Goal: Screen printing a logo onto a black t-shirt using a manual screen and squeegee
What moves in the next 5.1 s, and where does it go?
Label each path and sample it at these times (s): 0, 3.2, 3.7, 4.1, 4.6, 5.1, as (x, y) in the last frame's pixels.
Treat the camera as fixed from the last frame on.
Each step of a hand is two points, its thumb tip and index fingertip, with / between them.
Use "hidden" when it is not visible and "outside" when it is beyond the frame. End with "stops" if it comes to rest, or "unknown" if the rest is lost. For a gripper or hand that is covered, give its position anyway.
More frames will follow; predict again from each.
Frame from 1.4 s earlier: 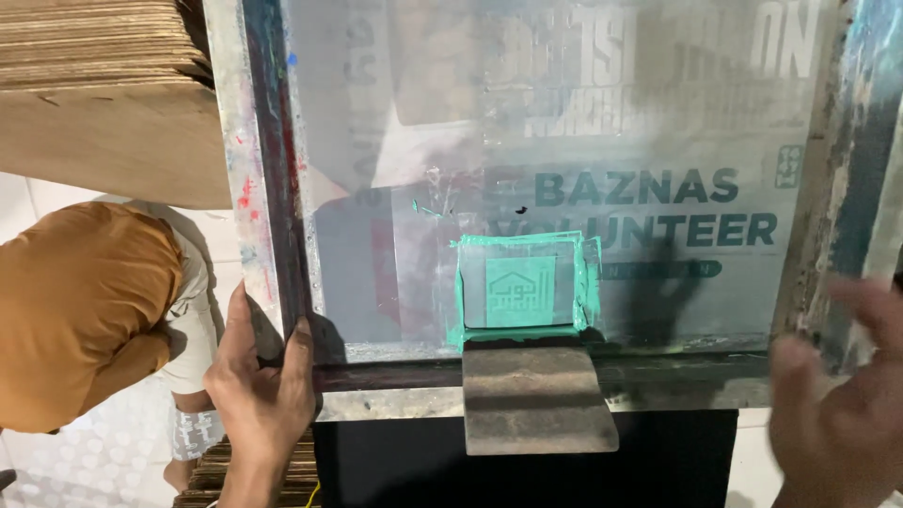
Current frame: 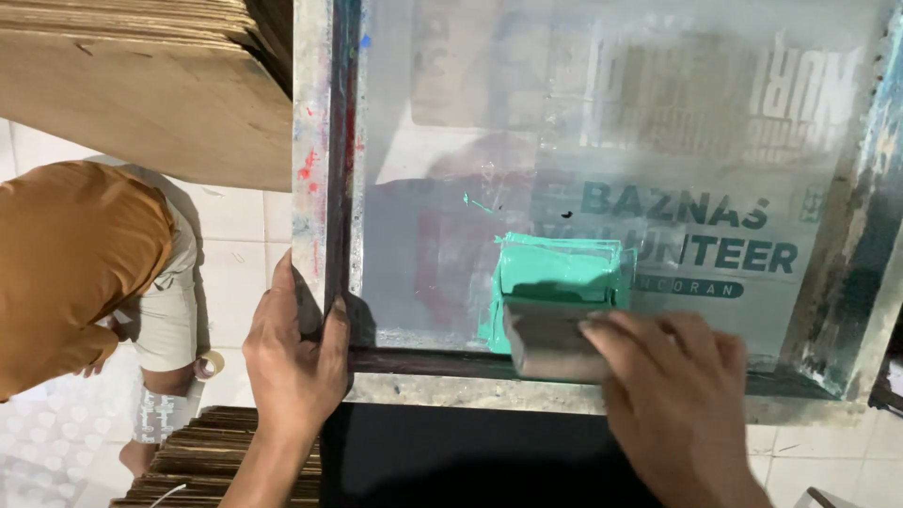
screen printing frame: (600, 162) outside outside outside (624, 163) (620, 159)
small wooden squeegee: (567, 341) hidden hidden outside (571, 383) (574, 387)
left hand: (332, 305)/(284, 255) outside outside outside/(448, 495) (336, 298)/(306, 246) (339, 301)/(303, 245)

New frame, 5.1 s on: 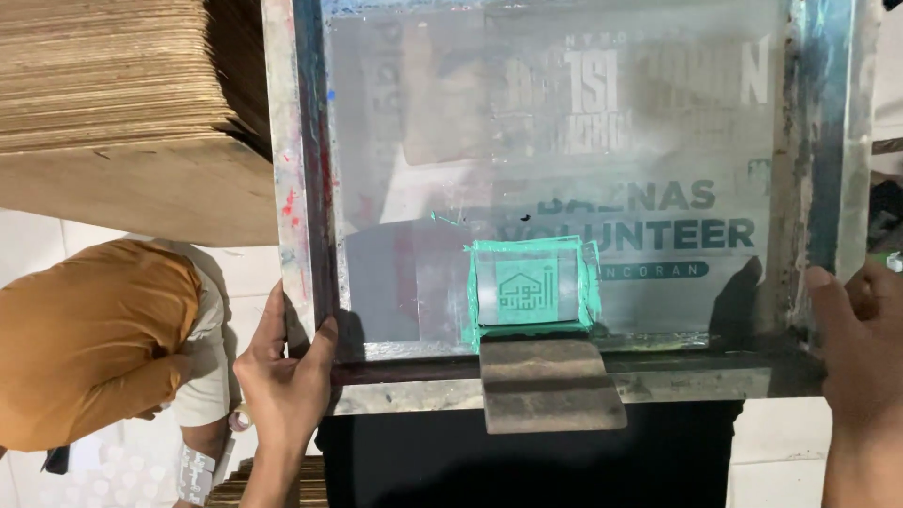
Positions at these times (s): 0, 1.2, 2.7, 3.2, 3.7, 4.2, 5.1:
small wooden squeegee: (547, 382) (548, 385) (548, 385) (548, 385) (548, 385) (542, 353) (541, 317)

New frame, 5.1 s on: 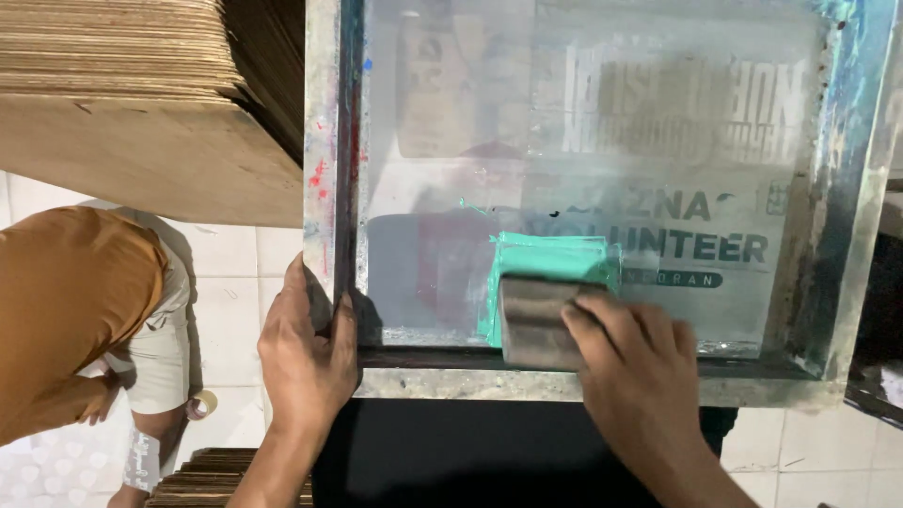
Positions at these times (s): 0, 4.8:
screen printing frame: (581, 167) (674, 250)
small wooden squeegee: (556, 323) (619, 478)
left hand: (344, 301)/(298, 257) (389, 370)/(355, 311)
right hand: (601, 338)/(576, 301) (894, 377)/outside

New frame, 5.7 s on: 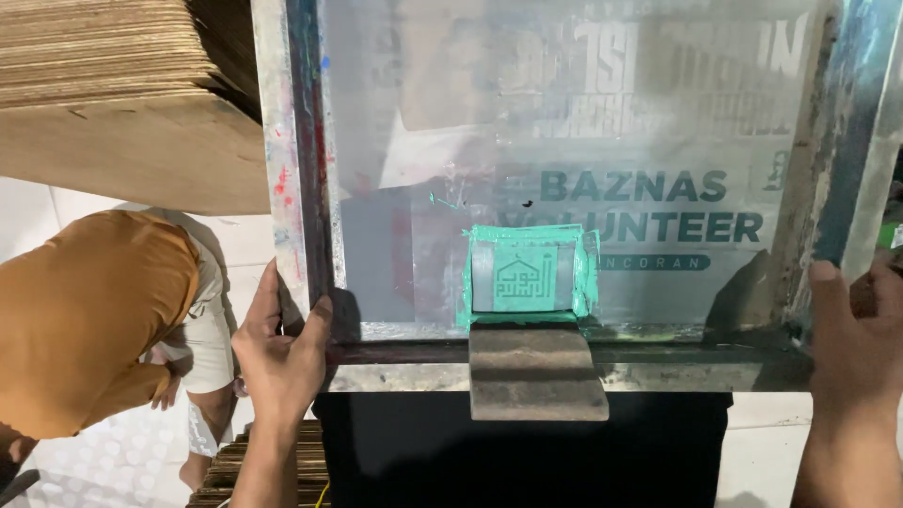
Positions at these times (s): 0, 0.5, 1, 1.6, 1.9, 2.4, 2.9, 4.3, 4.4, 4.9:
small wooden squeegee: (535, 373) (535, 373) (535, 373) (535, 373) (535, 373) (535, 373) (535, 373) (535, 373) (535, 373) (528, 355)
left hand: (320, 300)/(281, 257) (320, 298)/(281, 256) (320, 300)/(281, 255) (321, 301)/(272, 260) (320, 300)/(276, 260) (320, 301)/(272, 262) (320, 303)/(274, 262) (323, 285)/(293, 318) (323, 283)/(294, 323) (324, 280)/(300, 317)
right hand: (824, 266)/(832, 258) (821, 269)/(844, 308) (824, 274)/(849, 308) (823, 280)/(845, 305) (824, 272)/(845, 300) (824, 268)/(847, 280) (814, 266)/(833, 305) (814, 266)/(837, 298) (813, 262)/(838, 271) (550, 400)/(536, 348)

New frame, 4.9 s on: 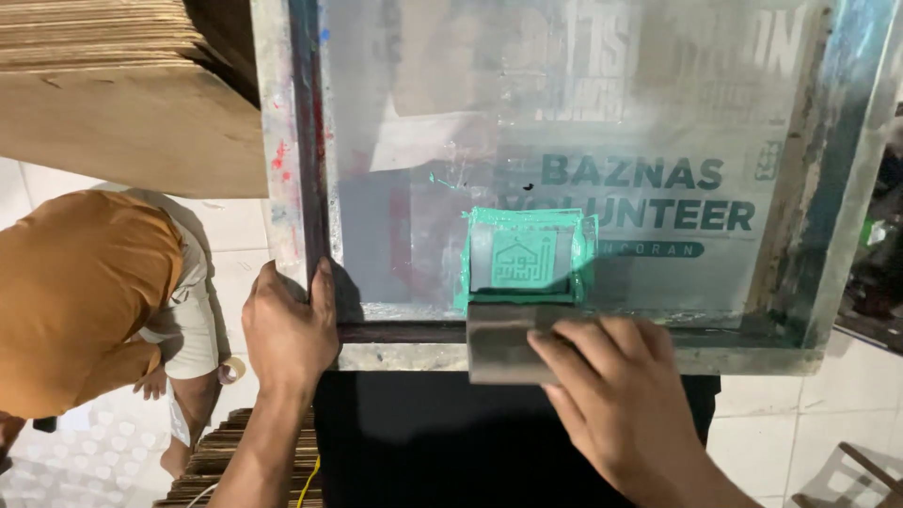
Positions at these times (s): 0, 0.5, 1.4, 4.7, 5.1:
screen printing frame: (564, 134) (569, 134) (567, 131) (681, 407) (573, 145)
small wooden squeegee: (526, 341) (535, 290) (530, 319) outside (528, 357)
left hand: (322, 264)/(297, 301) (330, 263)/(307, 294) (327, 260)/(306, 290) (383, 477)/(369, 436) (318, 291)/(311, 280)
right hand: (546, 386)/(534, 336) (568, 306)/(562, 280) (564, 329)/(541, 303) unknown

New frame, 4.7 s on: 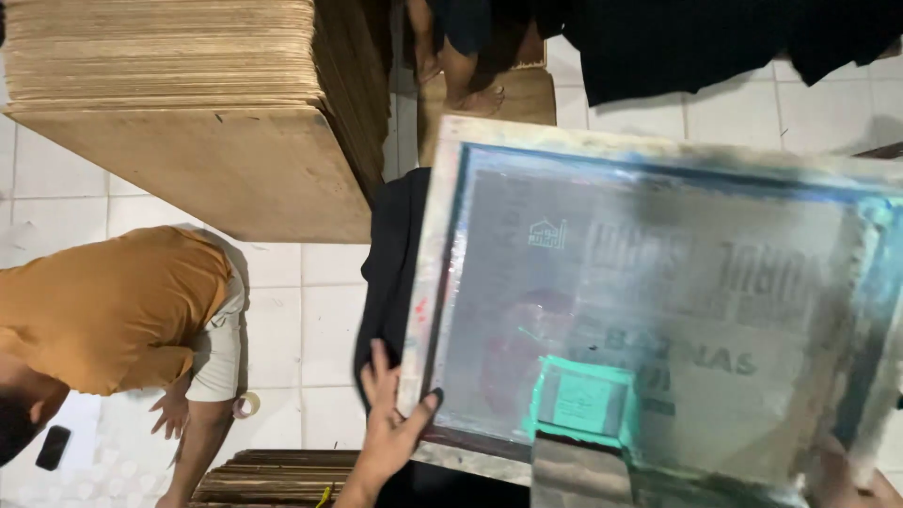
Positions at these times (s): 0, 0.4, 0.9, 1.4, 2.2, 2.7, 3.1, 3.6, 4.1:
screen printing frame: (656, 325) (569, 156) (567, 160) stops
small wooden squeegee: (581, 477) (544, 287) stops
left hand: (432, 396)/(421, 365) (393, 249)/(386, 245) (393, 252)/(386, 234) stops

